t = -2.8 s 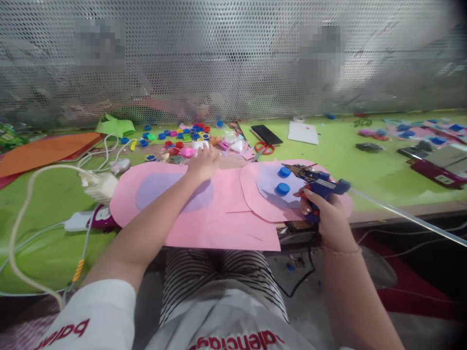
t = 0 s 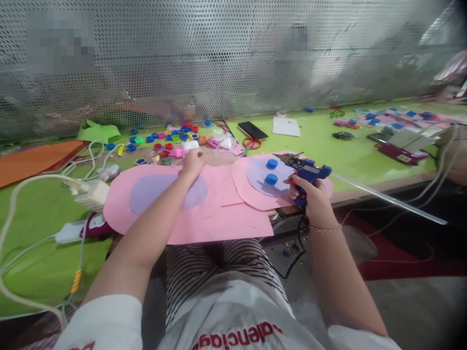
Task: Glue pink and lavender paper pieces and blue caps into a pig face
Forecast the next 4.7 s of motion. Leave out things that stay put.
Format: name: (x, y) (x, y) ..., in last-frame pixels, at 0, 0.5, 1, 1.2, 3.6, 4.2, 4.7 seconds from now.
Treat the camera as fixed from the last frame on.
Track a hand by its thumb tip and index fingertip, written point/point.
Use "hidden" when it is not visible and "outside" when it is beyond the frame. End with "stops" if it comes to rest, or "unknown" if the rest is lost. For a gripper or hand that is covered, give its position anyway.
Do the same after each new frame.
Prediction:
blue hot glue gun: (306, 172) (306, 172) (306, 172) (306, 172) (367, 206) (353, 199) (353, 143)
pink paper pig cutout with lavender ovals and blue caps: (225, 186) (225, 186) (225, 186) (225, 186) (235, 183) (233, 181) (227, 148)
left hand: (203, 154)/(205, 157) (205, 156)/(207, 158) (225, 170)/(222, 170) (242, 180)/(236, 176) (222, 209)/(236, 196) (171, 202)/(187, 191) (164, 136)/(172, 136)
right hand: (292, 178)/(292, 180) (293, 177)/(290, 182) (293, 177)/(292, 179) (293, 177)/(291, 180) (340, 207)/(347, 206) (332, 207)/(339, 201) (325, 154)/(325, 148)

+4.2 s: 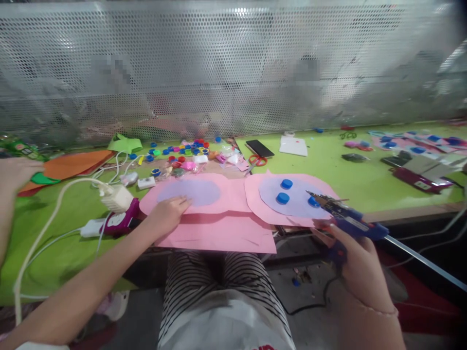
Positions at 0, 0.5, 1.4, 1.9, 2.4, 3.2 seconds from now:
blue hot glue gun: (350, 223) (348, 168) (369, 119) (349, 151) (344, 177) (312, 196)
pink paper pig cutout with lavender ovals and blue caps: (236, 195) (232, 165) (250, 158) (237, 177) (236, 197) (224, 187)
left hand: (178, 209)/(194, 201) (178, 152)/(185, 152) (177, 144)/(179, 142) (245, 190)/(255, 177) (275, 198)/(268, 200) (247, 210)/(247, 214)
right hand: (329, 228)/(337, 224) (322, 176)/(323, 171) (341, 137)/(344, 132) (321, 169)/(314, 163) (314, 191)/(308, 181) (302, 206)/(309, 209)

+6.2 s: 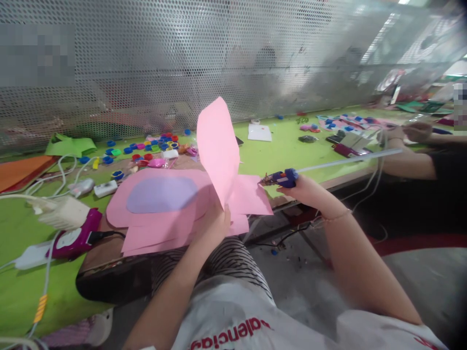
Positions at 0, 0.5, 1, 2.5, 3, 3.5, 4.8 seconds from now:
blue hot glue gun: (282, 179) (272, 178) (269, 191) (294, 194) (271, 204) (299, 197) hidden
right hand: (278, 189)/(276, 183) (270, 187)/(269, 183) (266, 200)/(262, 193) (288, 201)/(283, 195) (273, 209)/(264, 206) (294, 204)/(293, 202) unknown

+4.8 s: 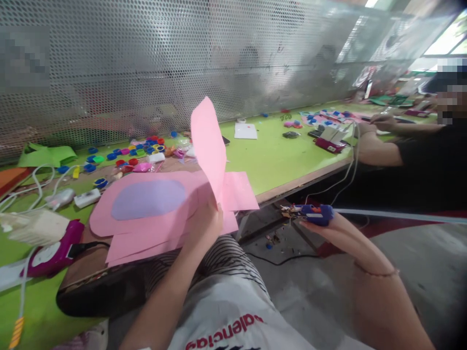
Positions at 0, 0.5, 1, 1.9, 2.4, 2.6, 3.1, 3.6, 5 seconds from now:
blue hot glue gun: hidden (342, 222) (333, 219) (339, 216) (332, 212) (333, 213) (329, 214) (261, 206) (257, 223)
left hand: (218, 205)/(215, 194) (253, 207)/(242, 187) (244, 169)/(232, 160) (239, 176)/(239, 166) (232, 211)/(233, 182) (231, 211)/(233, 194) (224, 199)/(226, 202) (225, 189)/(227, 193) (224, 195)/(222, 202)

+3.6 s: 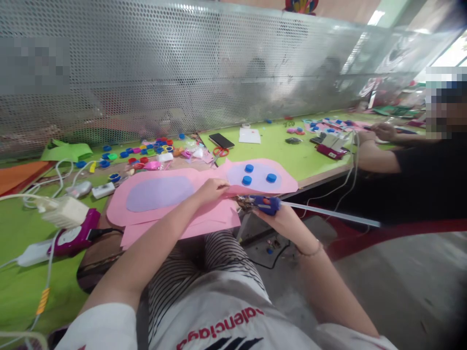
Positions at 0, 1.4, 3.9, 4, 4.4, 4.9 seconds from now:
blue hot glue gun: (263, 204) (259, 219) (349, 234) (347, 234) (289, 206) (265, 207)
pink paper pig cutout with lavender ovals and blue caps: (208, 186) (208, 186) (212, 178) (210, 176) (209, 187) (207, 188)
left hand: (229, 188)/(231, 192) (228, 193)/(226, 200) (239, 166)/(234, 171) (236, 162)/(232, 167) (245, 184)/(240, 191) (245, 194)/(248, 194)
right hand: (256, 209)/(254, 205) (261, 227)/(263, 221) (339, 237)/(325, 228) (335, 236)/(322, 226) (276, 212)/(278, 210) (259, 211)/(258, 209)

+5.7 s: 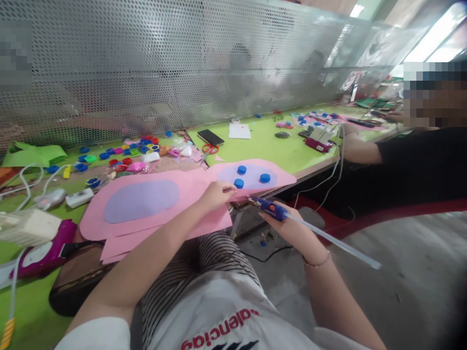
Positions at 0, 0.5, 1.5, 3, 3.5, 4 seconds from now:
blue hot glue gun: (270, 208) (272, 203) (297, 216) (373, 229) (353, 223) (335, 218)
pink paper pig cutout with lavender ovals and blue caps: (196, 189) (195, 188) (195, 190) (194, 191) (187, 170) (166, 181)
left hand: (236, 191)/(238, 192) (234, 190)/(237, 192) (233, 193)/(238, 193) (238, 200)/(241, 199) (190, 141)/(193, 146) (168, 147)/(168, 148)
right hand: (263, 213)/(265, 212) (264, 207)/(263, 205) (286, 220)/(283, 218) (340, 221)/(337, 225) unknown

